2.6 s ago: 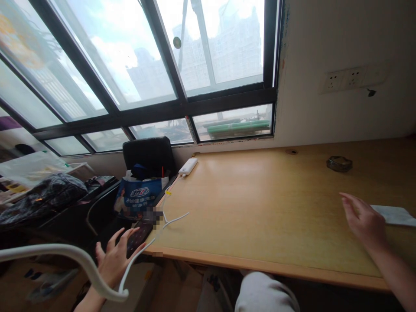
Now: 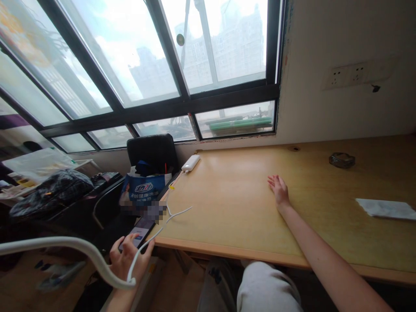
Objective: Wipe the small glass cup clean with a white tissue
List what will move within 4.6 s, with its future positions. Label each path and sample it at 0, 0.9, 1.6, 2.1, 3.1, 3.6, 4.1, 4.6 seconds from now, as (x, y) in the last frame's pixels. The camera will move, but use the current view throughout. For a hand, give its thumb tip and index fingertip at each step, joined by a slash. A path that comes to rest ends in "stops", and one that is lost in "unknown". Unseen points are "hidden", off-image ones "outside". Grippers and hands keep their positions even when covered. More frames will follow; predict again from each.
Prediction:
black smartphone: (142, 228) (142, 228) (144, 220) (136, 219) (138, 219) (144, 220) stops
left hand: (151, 239)/(136, 231) (151, 231)/(128, 220) (148, 224)/(141, 210) (145, 226)/(136, 209) (144, 226)/(126, 208) (148, 226)/(132, 210) stops
right hand: (277, 176)/(272, 176) (277, 176)/(273, 177) (277, 176)/(273, 177) (277, 176)/(273, 176) (280, 175)/(278, 175) (336, 184)/(345, 177) (330, 185)/(338, 178) (329, 186)/(338, 179)

